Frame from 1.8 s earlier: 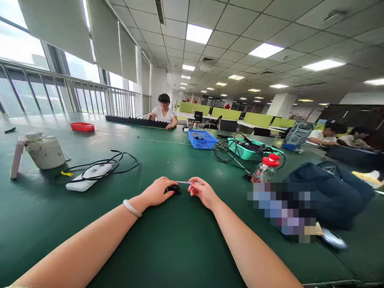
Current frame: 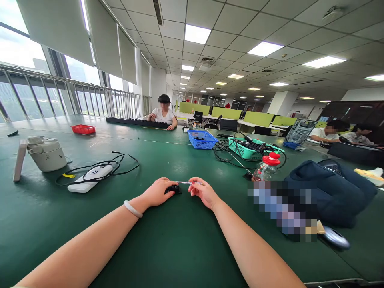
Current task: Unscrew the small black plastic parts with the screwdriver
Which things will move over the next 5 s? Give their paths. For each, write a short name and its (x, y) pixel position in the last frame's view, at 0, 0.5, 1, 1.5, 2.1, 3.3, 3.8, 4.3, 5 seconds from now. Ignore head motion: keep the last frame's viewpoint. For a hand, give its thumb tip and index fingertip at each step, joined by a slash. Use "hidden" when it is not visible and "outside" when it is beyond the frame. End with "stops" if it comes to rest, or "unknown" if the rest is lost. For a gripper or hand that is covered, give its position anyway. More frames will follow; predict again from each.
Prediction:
small screwdriver with clear handle: (190, 183) (190, 183) (190, 183) (190, 183) (196, 180) (175, 201) (175, 200) (176, 202) (183, 196)
right hand: (191, 182)/(190, 182) (192, 182)/(190, 183) (192, 182)/(190, 182) (191, 182)/(190, 183) (197, 176)/(194, 179) (174, 202)/(172, 199) (174, 202)/(172, 199) (174, 203)/(172, 199) (180, 196)/(180, 197)

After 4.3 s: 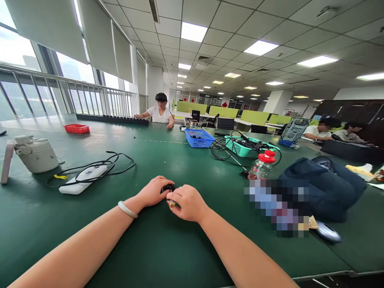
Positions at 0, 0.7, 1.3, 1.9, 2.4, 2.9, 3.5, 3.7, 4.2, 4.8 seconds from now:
small screwdriver with clear handle: (172, 202) (179, 195) (180, 196) (191, 181) (191, 183) stops
left hand: (168, 191)/(174, 185) (171, 190)/(175, 185) (170, 188)/(174, 184) (167, 188)/(174, 182) (168, 189)/(176, 182) (169, 190)/(176, 182) (168, 190)/(176, 184) (168, 192)/(177, 188) (171, 194)/(176, 193) (170, 192)/(177, 189)
right hand: (170, 202)/(167, 199) (176, 196)/(175, 197) (177, 198)/(178, 198) (194, 176)/(194, 181) (189, 180)/(191, 184) stops

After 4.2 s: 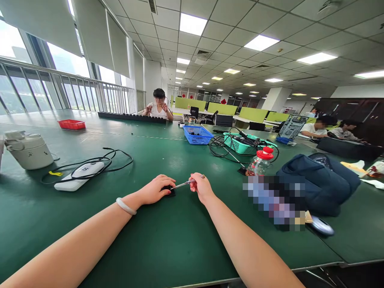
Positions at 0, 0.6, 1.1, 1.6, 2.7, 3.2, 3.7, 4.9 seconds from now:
small screwdriver with clear handle: (189, 182) (188, 182) (187, 182) (173, 209) (176, 207) (170, 214) stops
right hand: (191, 175)/(192, 181) (190, 174)/(191, 180) (188, 171)/(186, 183) (161, 205)/(173, 211) (162, 214)/(173, 207) (158, 215)/(168, 208) (160, 213)/(169, 211) (160, 208)/(168, 210)

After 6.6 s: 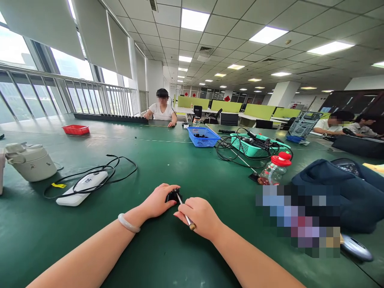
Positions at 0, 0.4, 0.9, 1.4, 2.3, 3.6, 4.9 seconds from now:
small screwdriver with clear handle: (187, 215) (193, 203) (199, 192) (197, 194) (191, 194) (193, 178) (189, 179)
right hand: (177, 213)/(184, 216) (185, 203)/(186, 205) (192, 190)/(193, 192) (195, 193)/(189, 193) (192, 197)/(187, 188) (191, 175)/(195, 168) (189, 180)/(189, 168)

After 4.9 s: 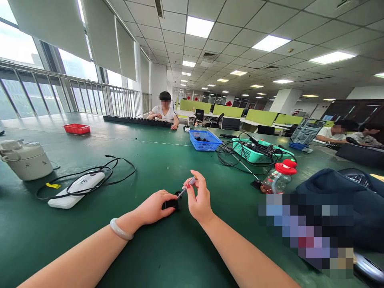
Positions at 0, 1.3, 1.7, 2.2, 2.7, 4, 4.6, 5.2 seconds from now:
small screwdriver with clear handle: (188, 185) (215, 170) (213, 177) (210, 178) (200, 181) (193, 185) (191, 190) (201, 181)
left hand: (174, 209)/(179, 199) (162, 192)/(170, 188) (161, 192)/(170, 189) (159, 194)/(170, 191) (157, 197)/(171, 193) (166, 196)/(173, 196) (179, 208)/(181, 192) (171, 203)/(183, 197)
right hand: (189, 186)/(190, 172) (215, 162)/(215, 162) (215, 177)/(217, 177) (212, 177)/(214, 177) (206, 176)/(208, 176) (193, 182)/(197, 176) (191, 180)/(195, 179) (204, 177)/(207, 178)

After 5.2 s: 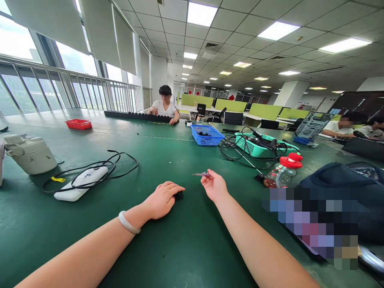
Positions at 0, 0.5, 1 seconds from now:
small screwdriver with clear handle: (203, 174) (196, 193) (197, 192)
square black plastic part: (178, 196) (177, 199) (135, 214)
left hand: (174, 196)/(185, 190) (182, 200)/(183, 197) (138, 215)/(141, 212)
right hand: (207, 171)/(209, 171) (194, 177)/(194, 177) (195, 177)/(194, 177)

